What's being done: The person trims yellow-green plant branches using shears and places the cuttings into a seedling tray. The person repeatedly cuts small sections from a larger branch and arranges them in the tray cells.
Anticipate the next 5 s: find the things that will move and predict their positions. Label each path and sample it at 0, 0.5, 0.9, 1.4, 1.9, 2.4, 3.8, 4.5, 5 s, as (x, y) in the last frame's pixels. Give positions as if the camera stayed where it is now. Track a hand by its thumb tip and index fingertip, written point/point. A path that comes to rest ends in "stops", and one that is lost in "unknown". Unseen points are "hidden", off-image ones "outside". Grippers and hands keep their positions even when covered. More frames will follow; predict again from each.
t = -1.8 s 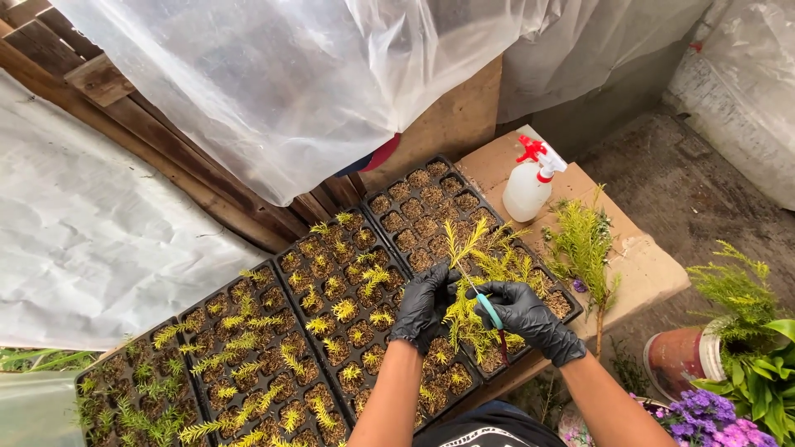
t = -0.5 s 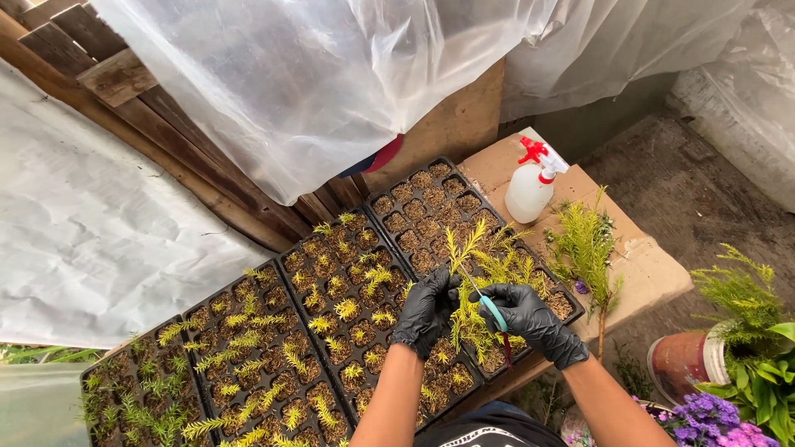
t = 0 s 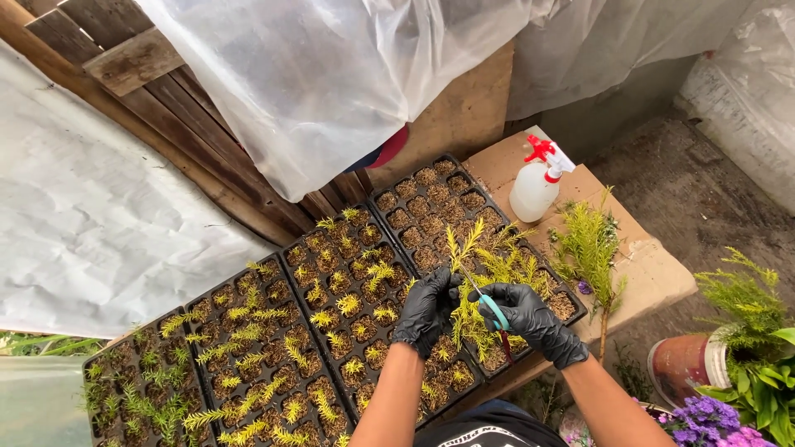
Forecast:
teal-handled scissors: (492, 308) (492, 307) (493, 308) (494, 308) (485, 313) (484, 312) (493, 319) (524, 344) (542, 315)
small yellow-green sprig: (461, 256) (463, 256) (464, 254) (464, 253) (463, 256) (461, 254) (459, 267) (447, 284) hidden
left hand: (450, 268)/(452, 275) (453, 271)/(455, 274) (454, 271)/(458, 272) (455, 267)/(458, 272) (453, 272)/(456, 275) (454, 273)/(457, 273) (454, 281)/(458, 281) (433, 279)/(432, 278) (412, 315)/(416, 312)
right hand: (474, 308)/(471, 296) (475, 308)/(472, 297) (475, 306)/(473, 298) (476, 308)/(473, 299) (476, 311)/(473, 296) (474, 309)/(472, 291) (482, 312)/(480, 306) (514, 339)/(514, 331) (532, 319)/(538, 302)

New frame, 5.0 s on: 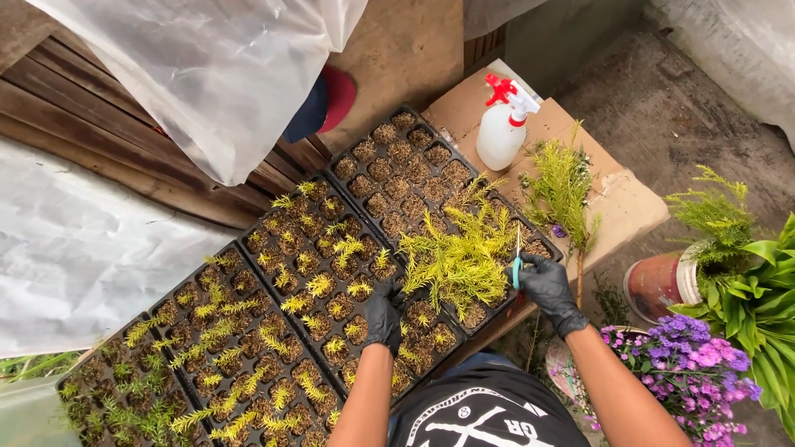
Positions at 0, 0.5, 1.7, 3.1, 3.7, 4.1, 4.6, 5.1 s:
teal-handled scissors: (517, 268) (509, 259) (551, 230) (526, 197) stops
left hand: (388, 284)/(392, 279) (377, 337)/(382, 334) (379, 357)/(385, 348) (385, 381)/(391, 375) (368, 371)/(375, 365) (356, 370)/(363, 368) (339, 379)/(345, 377) (332, 388)/(338, 386)
right hand: (507, 274)/(512, 255) (507, 260)/(510, 251) (547, 226)/(550, 221) (549, 207)/(546, 198) (559, 282)/(559, 278) (536, 299)/(538, 293) (496, 318)/(498, 314) (502, 312)/(504, 307)

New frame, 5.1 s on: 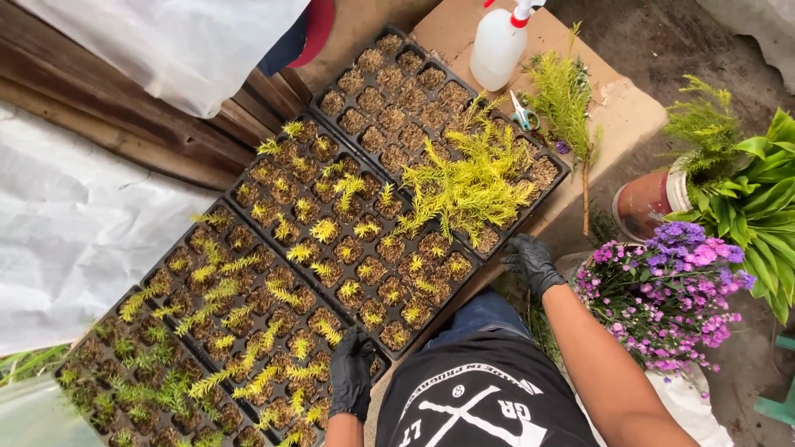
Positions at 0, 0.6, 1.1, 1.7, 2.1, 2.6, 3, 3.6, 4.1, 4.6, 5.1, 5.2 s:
thin wooden stick: hidden hidden hidden hidden hidden hidden hidden hidden (594, 100) (590, 92) (409, 96) (410, 97)
left hand: (352, 332)/(358, 329) (375, 308)/(380, 306) (392, 304)/(400, 300) (387, 321)/(390, 328) (392, 321)/(395, 330) (397, 320)/(400, 323) (408, 324)/(413, 324) (419, 329)/(424, 326) (419, 322)/(423, 322) (417, 334)/(421, 332) (406, 361)/(410, 358) (407, 365)/(409, 361)
right hand: (510, 239)/(511, 234) (555, 178)/(563, 170) (551, 153)/(543, 159) (536, 147)/(533, 136) (550, 138)/(547, 123) (583, 115)/(585, 120) (576, 120)/(590, 127) (598, 107)/(598, 105) (602, 92)/(601, 89) (604, 74)/(610, 67) (406, 87)/(406, 81) (405, 88)/(405, 82)

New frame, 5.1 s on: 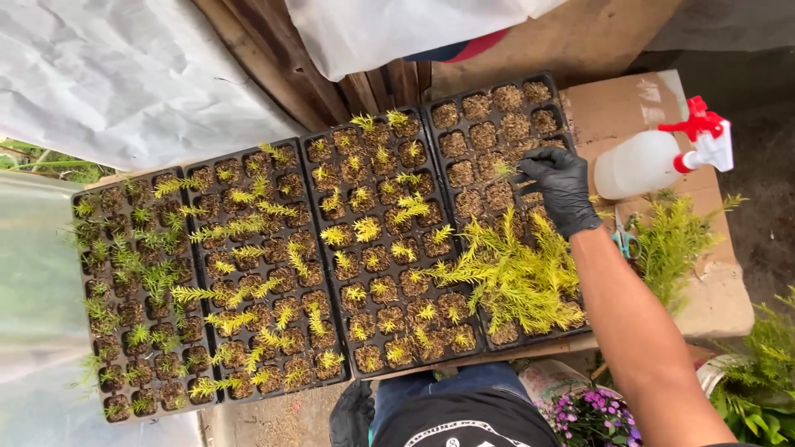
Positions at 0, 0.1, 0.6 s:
thin wooden stick: (519, 173) (519, 175) (668, 228)
right hand: (522, 163)/(526, 158) (520, 163)/(524, 158) (692, 225)/(699, 221)

